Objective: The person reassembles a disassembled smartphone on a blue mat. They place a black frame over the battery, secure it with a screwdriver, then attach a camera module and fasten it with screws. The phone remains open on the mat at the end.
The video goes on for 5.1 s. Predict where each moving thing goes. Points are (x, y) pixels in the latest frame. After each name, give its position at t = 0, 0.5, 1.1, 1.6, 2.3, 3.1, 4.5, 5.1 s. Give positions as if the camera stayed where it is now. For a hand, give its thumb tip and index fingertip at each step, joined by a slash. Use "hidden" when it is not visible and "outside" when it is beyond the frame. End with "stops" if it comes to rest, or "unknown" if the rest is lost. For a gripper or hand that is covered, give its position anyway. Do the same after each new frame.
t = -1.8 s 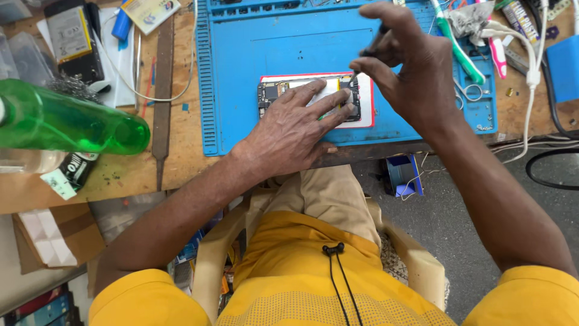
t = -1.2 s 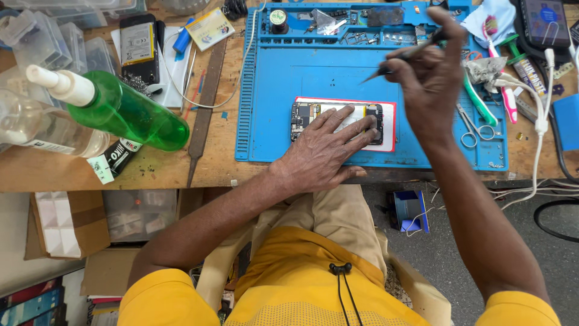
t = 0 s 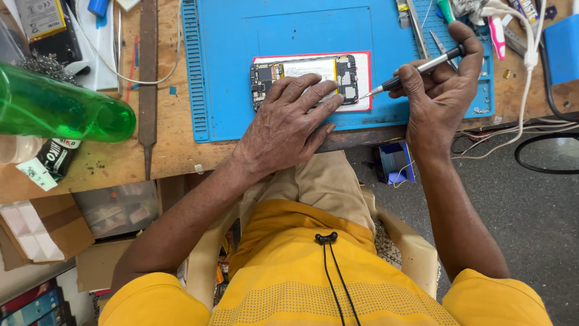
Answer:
black and silver precision screwdriver: (412, 73) (411, 73) (412, 74) (402, 84) (378, 85) (383, 79) outside outside
left hand: (332, 127)/(339, 98) (332, 129)/(338, 97) (331, 130)/(342, 98) (334, 129)/(344, 98) (335, 127)/(345, 95) (333, 128)/(345, 95) (269, 70)/(267, 51) (266, 71)/(262, 51)
right hand: (397, 67)/(450, 33) (399, 68)/(450, 36) (401, 69)/(453, 38) (386, 83)/(433, 55) (363, 93)/(379, 57) (367, 83)/(394, 42) outside outside

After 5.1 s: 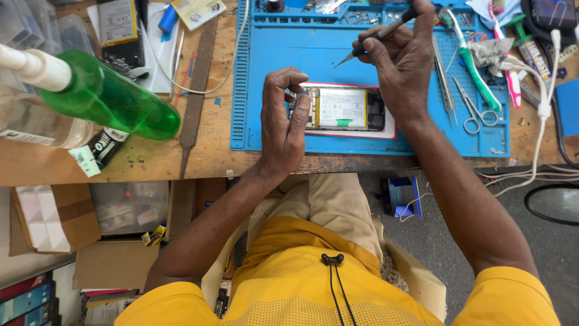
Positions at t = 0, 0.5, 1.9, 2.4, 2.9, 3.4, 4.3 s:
black and silver precision screwdriver: (375, 40) (429, 119) (393, 116) (392, 116) (391, 110) (387, 110) (493, 63)
left hand: (304, 96)/(304, 79) (349, 135)/(355, 117) (347, 136)/(362, 109) (347, 131)/(363, 106) (348, 132)/(365, 105) (347, 131)/(365, 105) (349, 128)/(364, 100)
right hand: (369, 42)/(404, 6) (421, 119)/(478, 96) (373, 125)/(394, 90) (369, 117)/(395, 88) (377, 121)/(394, 88) (375, 112)/(401, 79) (484, 59)/(569, 37)

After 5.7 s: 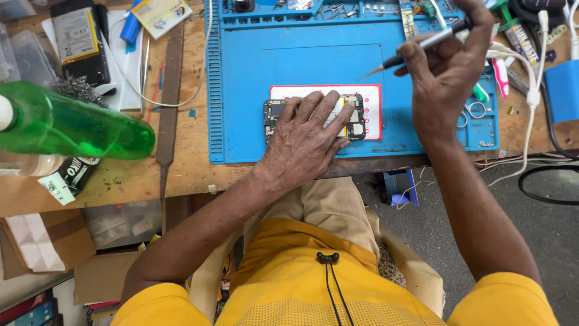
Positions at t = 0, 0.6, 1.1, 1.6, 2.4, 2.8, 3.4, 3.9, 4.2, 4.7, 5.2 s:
black and silver precision screwdriver: (417, 49) (411, 67) (411, 67) (387, 70) (393, 69) (389, 73) (387, 71) (387, 66) (384, 73) (386, 69) (386, 65)
right hand: (405, 42)/(456, 6) (400, 59)/(448, 30) (398, 65)/(444, 32) (370, 81)/(394, 45) (382, 68)/(411, 33) (376, 74)/(402, 39) (363, 77)/(384, 33) (372, 69)/(394, 20) (376, 79)/(395, 31) (372, 80)/(387, 29) (363, 76)/(383, 26)

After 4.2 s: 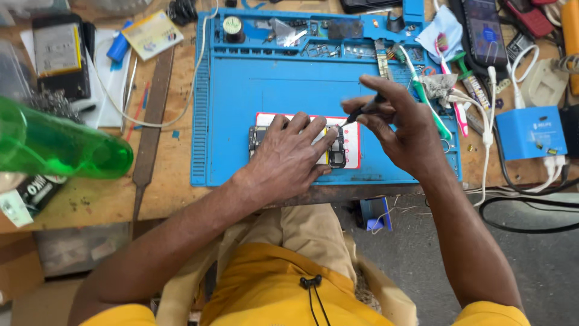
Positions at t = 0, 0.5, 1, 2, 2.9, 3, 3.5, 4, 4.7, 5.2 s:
black and silver precision screwdriver: (362, 110) (364, 106) (363, 103) (417, 106) (425, 118) (427, 120) (433, 120) (431, 106) (398, 76) (387, 105)
opened smartphone with exposed battery: (297, 147) (297, 148) (295, 149) (293, 135) (294, 141) (292, 142) (294, 147) stops
left hand: (326, 171)/(331, 127) (326, 175)/(333, 130) (325, 175)/(332, 130) (318, 169)/(320, 125) (270, 176)/(265, 120) (265, 176)/(259, 120) (264, 179)/(254, 124) (263, 181)/(253, 126) (266, 179)/(255, 123) (269, 178)/(257, 120)
right hand: (354, 114)/(372, 75) (350, 115)/(365, 72) (342, 111)/(361, 70) (404, 113)/(456, 86) (416, 131)/(476, 109) (418, 133)/(480, 112) (427, 133)/(490, 114) (418, 108)/(474, 97) (387, 78)/(422, 54) (381, 103)/(420, 78)

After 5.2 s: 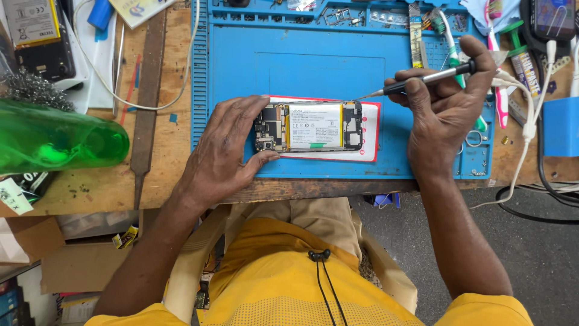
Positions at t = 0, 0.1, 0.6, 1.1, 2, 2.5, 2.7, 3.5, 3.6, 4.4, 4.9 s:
black and silver precision screwdriver: (416, 82) (413, 82) (406, 84) (403, 85) (398, 95) (366, 91) (365, 89) hidden hidden (392, 96) (390, 106)
opened smartphone with exposed battery: (308, 127) (309, 126) (309, 125) (310, 126) (310, 125) (310, 124) (310, 123) (267, 108) (252, 99) (308, 112) (312, 114)
left hand: (277, 160)/(265, 97) (278, 159)/(265, 97) (279, 157)/(266, 97) (279, 158)/(266, 99) (280, 157)/(267, 96) (280, 156)/(267, 98) (281, 155)/(268, 96) (243, 133)/(237, 78) (234, 120)/(225, 69) (270, 138)/(259, 85) (275, 141)/(266, 88)
right hand: (409, 80)/(462, 49) (406, 81)/(456, 50) (400, 80)/(449, 48) (397, 81)/(445, 51) (390, 93)/(440, 69) (368, 91)/(385, 54) (352, 84)/(375, 38) (319, 93)/(332, 43) (312, 86)/(328, 37) (350, 72)/(363, 26) (346, 73)/(357, 33)

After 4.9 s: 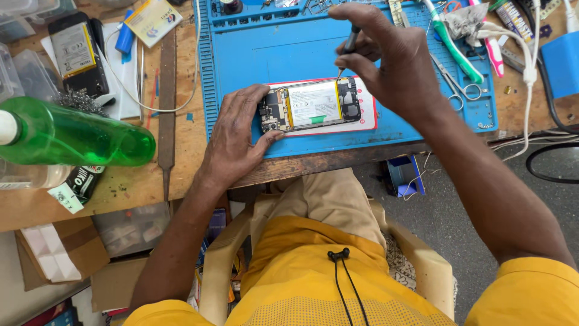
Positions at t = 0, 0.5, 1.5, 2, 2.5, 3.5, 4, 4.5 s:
black and silver precision screwdriver: (348, 49) (349, 45) (518, 76) outside stops
opened smartphone with exposed battery: (309, 105) (309, 105) (294, 104) hidden hidden (270, 94) (271, 96) (260, 92)
left hand: (279, 135)/(263, 87) (280, 135)/(265, 86) (262, 131)/(252, 89) unknown
right hand: (332, 59)/(332, 17) (337, 58)/(330, 14) (380, 60)/(390, 22) outside unknown

